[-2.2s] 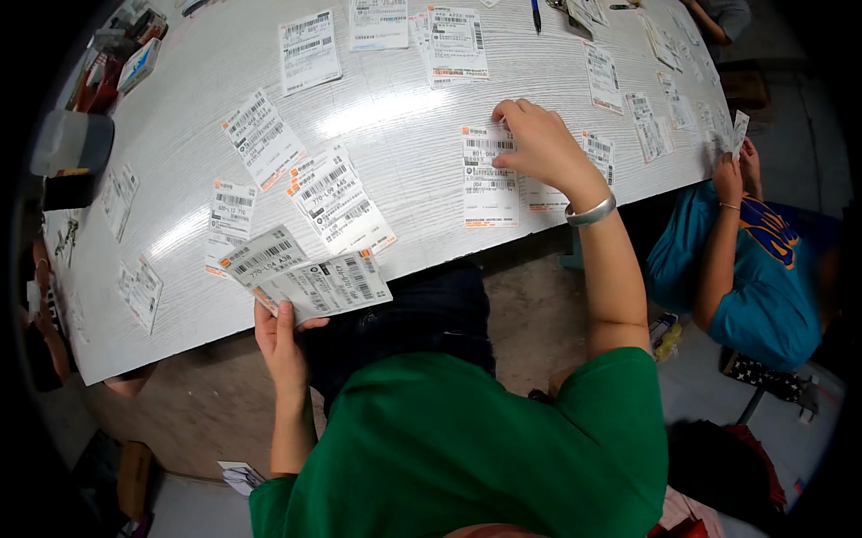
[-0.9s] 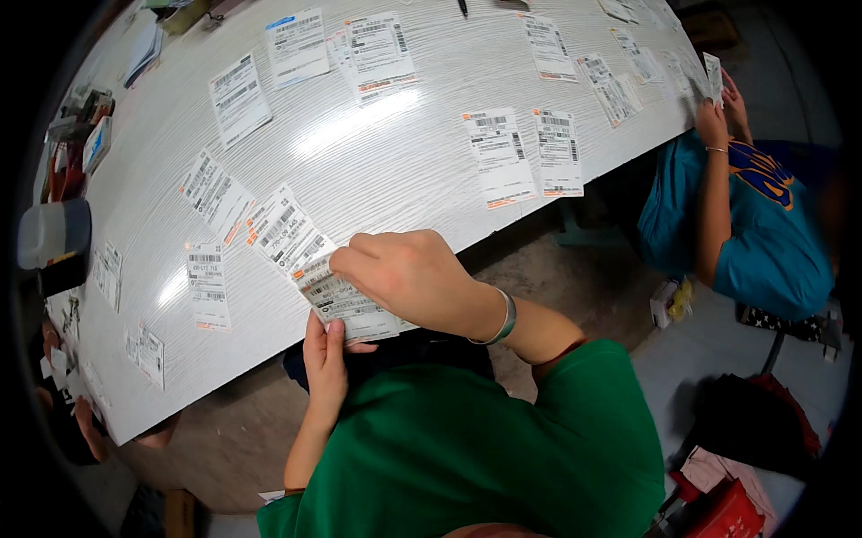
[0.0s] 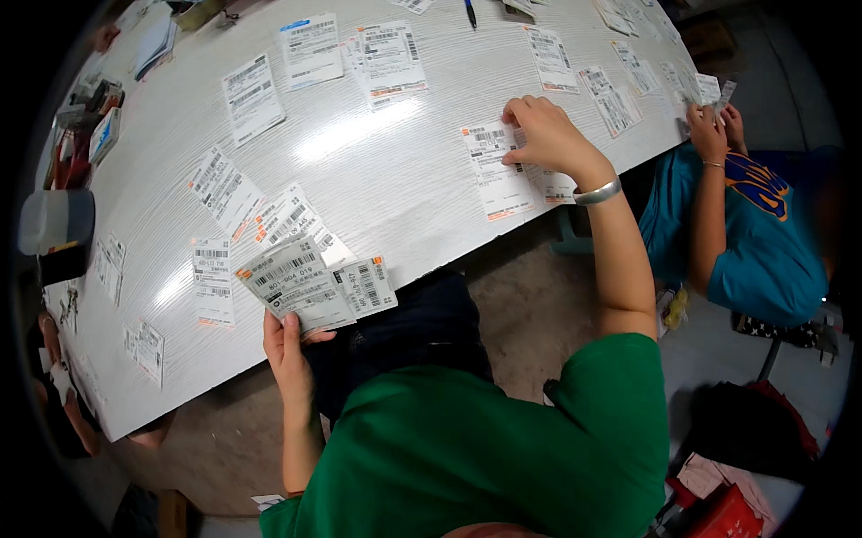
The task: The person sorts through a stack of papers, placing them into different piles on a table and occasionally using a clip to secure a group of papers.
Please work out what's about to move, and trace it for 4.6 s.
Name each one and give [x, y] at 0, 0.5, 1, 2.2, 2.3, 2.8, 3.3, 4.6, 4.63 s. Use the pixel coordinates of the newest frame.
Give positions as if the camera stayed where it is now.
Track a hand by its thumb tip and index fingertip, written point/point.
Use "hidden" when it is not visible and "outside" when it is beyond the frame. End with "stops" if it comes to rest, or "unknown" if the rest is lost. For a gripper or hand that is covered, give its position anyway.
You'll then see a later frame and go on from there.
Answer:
fanned bunch of shipping labels: [318, 286] [325, 254] [327, 243] [229, 334] [199, 366] [182, 373] [178, 370] stops
orange-logo shipping label stack: [498, 169] [471, 196] hidden hidden hidden hidden hidden hidden hidden
orange-logo shipping label stack: [225, 191] [225, 191] [225, 191] [225, 191] [225, 191] [225, 191] [239, 184] [176, 369] [177, 369]
orange-logo shipping label stack: [213, 280] [213, 280] [213, 280] [213, 280] [213, 280] [213, 280] [213, 280] [232, 277] [234, 277]
left hand: [287, 313]/[289, 287] [296, 283]/[299, 256] [299, 277]/[298, 252] [231, 362]/[225, 344] [205, 393]/[195, 378] [190, 401]/[179, 388] stops
right hand: [513, 157]/[508, 124] [494, 173]/[487, 155] [508, 202]/[509, 198] [287, 331]/[270, 317] [261, 292]/[254, 275] [228, 244]/[218, 222] [244, 166]/[230, 139] [221, 251]/[204, 231] [221, 252]/[202, 234]

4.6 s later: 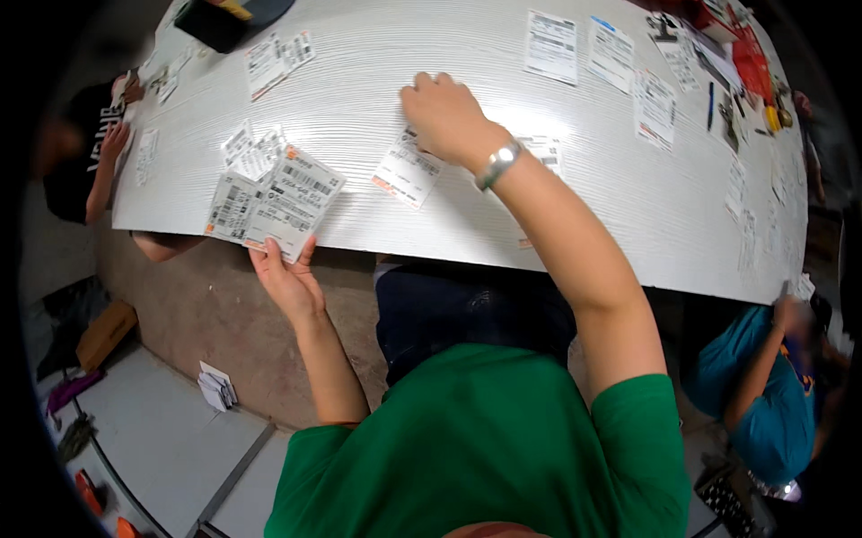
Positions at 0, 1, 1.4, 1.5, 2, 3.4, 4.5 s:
fanned bunch of shipping labels: [272, 204] [495, 222] [375, 185] [374, 184] [446, 175] [256, 155] [260, 157]
orange-logo shipping label stack: [411, 164] [466, 207] hidden hidden hidden hidden hidden
orange-logo shipping label stack: [539, 172] [538, 189] [537, 193] [534, 198] [464, 197] hidden hidden
left hand: [266, 240]/[255, 220] [452, 213]/[457, 187] [356, 209]/[356, 187] [351, 209]/[350, 188] [419, 202]/[419, 174] [234, 174]/[237, 171] [402, 191]/[396, 162]
right hand: [422, 133]/[418, 105] [458, 159]/[443, 145] [540, 164]/[541, 131] [541, 172]/[542, 146] [512, 190]/[516, 173] [481, 181]/[476, 165] [569, 207]/[566, 203]

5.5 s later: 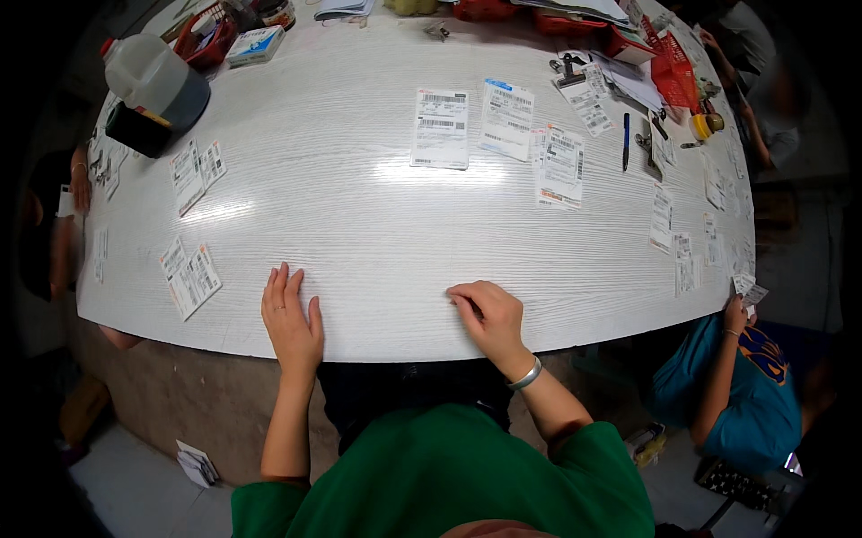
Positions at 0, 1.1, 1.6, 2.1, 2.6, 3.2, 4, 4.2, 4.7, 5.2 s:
stack of mixed shipping labels: [661, 218] [661, 218] [661, 218] [661, 218] [655, 215] [430, 308] [420, 292] [399, 292] [386, 283] [409, 283]
orange-logo shipping label: hidden hidden hidden hidden hidden hidden [441, 288] [530, 260] [531, 270] hidden
orange-logo shipping labels: hidden hidden hidden hidden hidden hidden hidden hidden [444, 299] [542, 262]
left hand: [309, 300]/[298, 273] [304, 296]/[294, 270] [300, 295]/[291, 269] [298, 295]/[288, 269] [307, 292]/[298, 268] [427, 337]/[442, 328] [415, 327]/[429, 315] [414, 328]/[423, 314] [421, 329]/[421, 310] [424, 325]/[425, 307]
right hand: [460, 298]/[457, 293] [455, 298]/[453, 294] [451, 298]/[449, 293] [629, 215]/[633, 212] [651, 202]/[659, 207] [451, 290]/[446, 279] [460, 320]/[469, 326] [544, 287]/[546, 306] [457, 327]/[473, 330] [555, 282]/[570, 292]

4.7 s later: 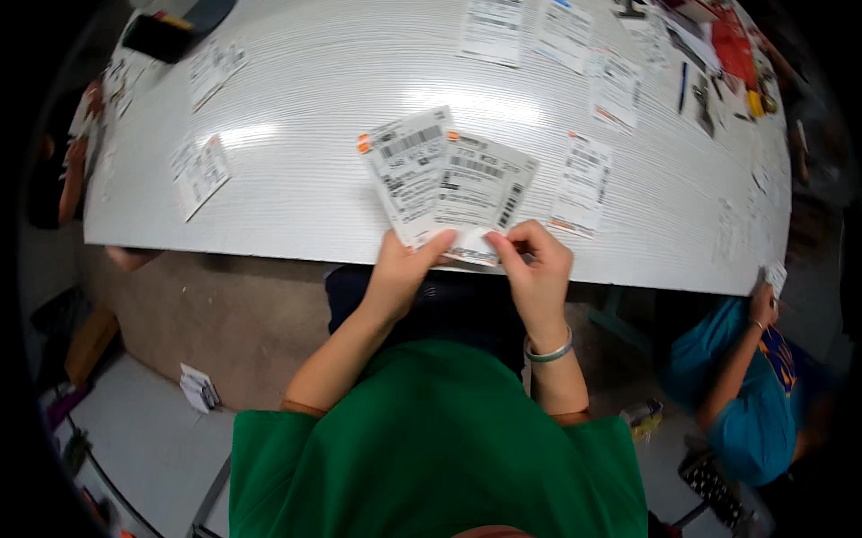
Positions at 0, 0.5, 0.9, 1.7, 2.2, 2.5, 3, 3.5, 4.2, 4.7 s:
stack of mixed shipping labels: [415, 175] [443, 178] [446, 173] [418, 173] [417, 177] [463, 172] [490, 174] [499, 180] [454, 206] [340, 195]
orange-logo shipping labels: [482, 196] [590, 183] [583, 178] [593, 184] [590, 180] hidden hidden hidden [592, 184] [592, 184]
black-marked shipping labels: hidden hidden hidden [510, 183] [510, 183] [510, 183] [510, 183] [510, 183] [510, 183] [512, 203]
orange-logo shipping label: hidden hidden hidden hidden [449, 179] [565, 186] hidden hidden hidden hidden
left hand: [449, 234]/[450, 215] [452, 229]/[455, 213] [470, 228]/[473, 211] [433, 223]/[437, 207] [437, 230]/[439, 211] [485, 230]/[487, 213] [503, 227]/[511, 214] [506, 228]/[516, 222] [445, 234]/[454, 228] [346, 226]/[336, 201]
right hand: [491, 237]/[507, 243] [600, 211]/[614, 225] [582, 215]/[586, 229] [512, 202]/[536, 196] [600, 205]/[614, 214] [565, 217]/[574, 235] [596, 213]/[597, 233] [588, 217]/[591, 232] [485, 232]/[500, 235] [526, 177]/[519, 152]

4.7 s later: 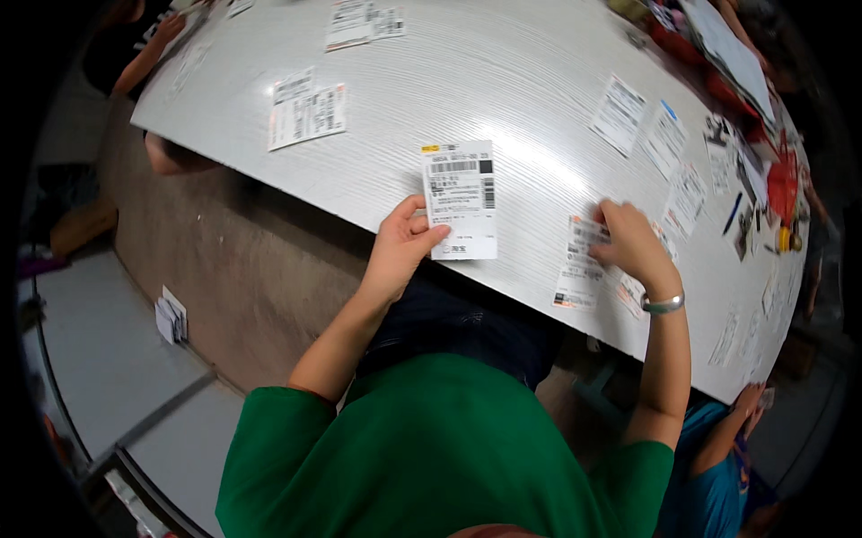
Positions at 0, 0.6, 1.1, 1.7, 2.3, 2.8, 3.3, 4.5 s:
stack of mixed shipping labels: [461, 199] [382, 163] [280, 103] [298, 104] stops
stack of red- and blue-logo labels: [618, 114] [618, 114] [618, 114] [618, 114] [602, 118] [520, 255] [510, 238] [492, 217]
orange-logo shipping labels: [644, 276] [644, 276] [644, 276] [644, 276] [644, 276] [644, 276] [667, 289] [618, 322]
black-marked shipping labels: [582, 262] [427, 204] [310, 121] stops
left hand: [445, 228]/[440, 202] [395, 212]/[387, 174] [269, 125]/[251, 108] [301, 139]/[278, 115] [417, 196]/[426, 170] [491, 271]/[501, 260] [490, 263]/[500, 269] [479, 248]/[494, 253]
right hand: [599, 245]/[601, 223] [455, 199]/[454, 198] [444, 209]/[441, 198] [506, 236]/[502, 229] [613, 114]/[626, 89] [546, 239]/[545, 225] [622, 294]/[643, 275] [633, 308]/[648, 294]

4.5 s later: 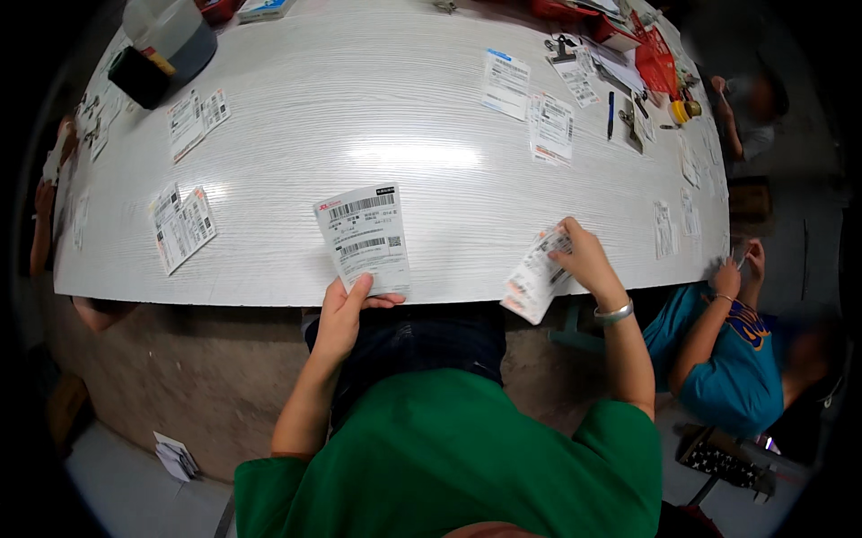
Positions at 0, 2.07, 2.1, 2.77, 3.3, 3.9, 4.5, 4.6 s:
stack of red- and blue-logo labels: [365, 242] [391, 227] [396, 227] [401, 225] [393, 220] [352, 221] [349, 220] [345, 220]
red-logo shipping label: hidden [415, 231] [419, 230] [487, 211] [492, 222] hidden hidden hidden
red-logo shipping label: hidden hidden hidden [412, 228] [493, 209] [498, 193] hidden hidden
blue-logo shipping label: hidden hidden hidden hidden [407, 225] [432, 190] stops
red-logo shipping label: hidden hidden hidden hidden hidden [361, 224] [491, 207] [491, 207]
left hand: [368, 275]/[387, 271] [404, 268]/[402, 250] [409, 268]/[407, 250] [410, 268]/[414, 254] [410, 264]/[408, 247] [376, 263]/[373, 246] stops
right hand: [550, 253]/[558, 232] [438, 256]/[446, 256] [443, 257]/[452, 259] [494, 238]/[510, 239] [511, 230]/[525, 236] [443, 221]/[460, 223] [423, 232]/[439, 230] [409, 244]/[427, 249]

